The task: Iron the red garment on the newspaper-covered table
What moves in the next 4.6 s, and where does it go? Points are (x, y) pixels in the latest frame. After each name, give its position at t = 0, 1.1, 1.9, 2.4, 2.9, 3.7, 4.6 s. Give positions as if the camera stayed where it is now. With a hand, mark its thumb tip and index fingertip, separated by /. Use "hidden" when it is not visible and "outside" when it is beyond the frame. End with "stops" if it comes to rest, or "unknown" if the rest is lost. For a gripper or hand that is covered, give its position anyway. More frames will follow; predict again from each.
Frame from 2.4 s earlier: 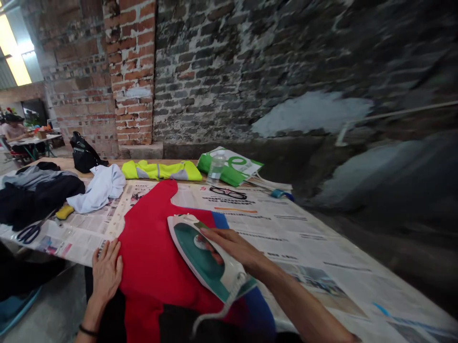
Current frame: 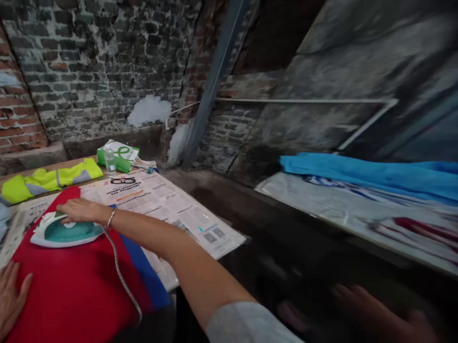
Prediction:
teal and white iron: (68, 231) (118, 216) (125, 251) (123, 250) (120, 245) (119, 312) (139, 253)
red garment with blue hem: (75, 276) (100, 286) (96, 289) (101, 288) (102, 301) (78, 286) (85, 296)
left hand: (25, 292)/(33, 272) (60, 238)/(55, 227) (60, 262)/(58, 246) (61, 261)/(59, 246) outside/(14, 315) (2, 339)/(11, 309) (5, 340)/(13, 309)
right hand: (66, 223)/(65, 217) (114, 205)/(116, 200) (125, 241)/(126, 242) (126, 239)/(122, 240) (116, 236)/(116, 235) (124, 292)/(115, 290) (138, 239)/(133, 233)

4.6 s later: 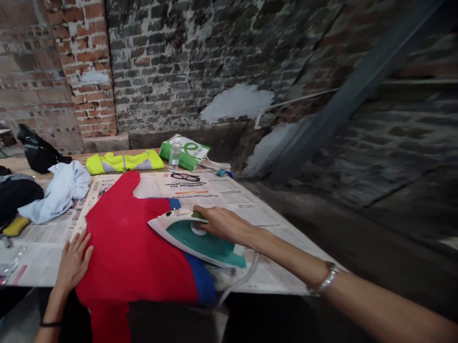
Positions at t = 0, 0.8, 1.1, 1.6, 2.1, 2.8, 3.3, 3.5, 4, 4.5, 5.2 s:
teal and white iron: (197, 237) (173, 224) (152, 212) (168, 223) (174, 260) (165, 248) (196, 219) (198, 214) (217, 197) (219, 192) (219, 192)
red garment with blue hem: (137, 250) (141, 253) (141, 255) (140, 256) (137, 255) (125, 237) (134, 246) (133, 246) (139, 246) (137, 238) (145, 228)
left hand: (88, 248)/(91, 234) (94, 252)/(93, 237) (94, 252)/(93, 238) (93, 252)/(92, 238) (93, 252)/(94, 239) (88, 245)/(90, 232) (87, 247)/(89, 234) (91, 236)/(92, 228) (110, 202)/(108, 195) (111, 195)/(110, 196) (110, 179)/(108, 174)
right hand: (198, 224)/(193, 218) (173, 212)/(171, 206) (153, 201)/(151, 195) (166, 212)/(163, 206) (175, 244)/(171, 239) (169, 238)/(162, 231) (199, 205)/(193, 199) (200, 200)/(195, 194) (211, 186)/(207, 176) (175, 199)/(168, 201) (168, 181)/(165, 180)

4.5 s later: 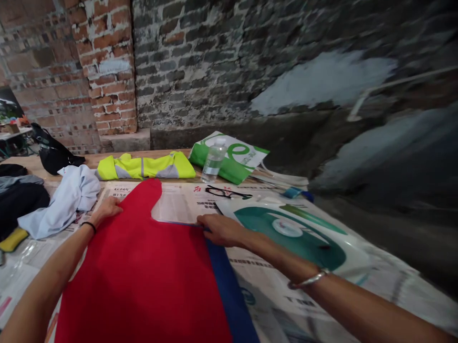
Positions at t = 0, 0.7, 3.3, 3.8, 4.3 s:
teal and white iron: (293, 236) (293, 236) (285, 247) (174, 270) (169, 264)
red garment with blue hem: (147, 276) (158, 263) (132, 283) stops
left hand: (119, 209)/(118, 210) (118, 189)/(116, 182) unknown
right hand: (205, 227)/(194, 227) (196, 198)/(192, 195) (276, 222)/(280, 223) (176, 258)/(174, 247) (168, 249)/(171, 242)

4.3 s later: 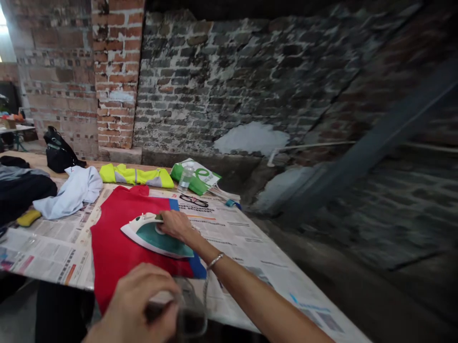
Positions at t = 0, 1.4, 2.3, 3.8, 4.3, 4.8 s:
teal and white iron: (157, 236) (134, 249) (193, 242) hidden hidden hidden
red garment with blue hem: (136, 236) (135, 234) (142, 242) (141, 243) (144, 248) (139, 247)
right hand: (159, 223)/(161, 221) (139, 233)/(138, 231) (190, 225)/(193, 224) unknown

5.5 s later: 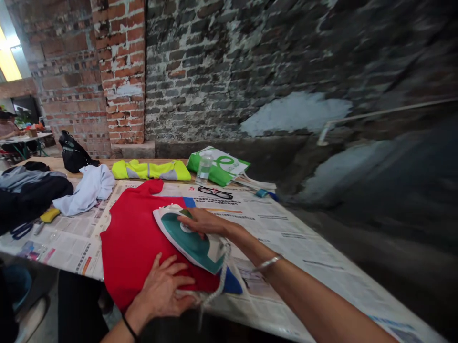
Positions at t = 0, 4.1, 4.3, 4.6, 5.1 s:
teal and white iron: (188, 237) (202, 260) (183, 255) (150, 241) (188, 247)
right hand: (177, 218)/(186, 230) (186, 242)/(202, 245) (167, 242)/(182, 241) (139, 229)/(148, 233) (174, 234)/(186, 241)

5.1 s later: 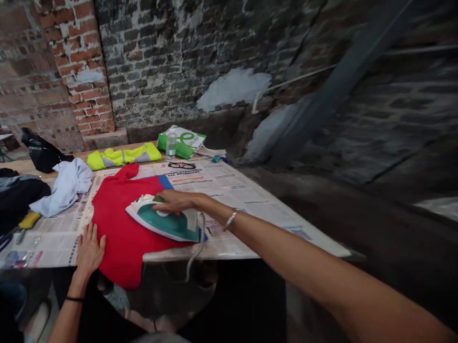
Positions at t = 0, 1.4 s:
teal and white iron: (165, 218) (243, 205)
red garment with blue hem: (132, 217) (144, 216)
left hand: (101, 236)/(96, 225) (172, 168)/(170, 169)
right hand: (151, 211)/(162, 214) (242, 189)/(237, 201)

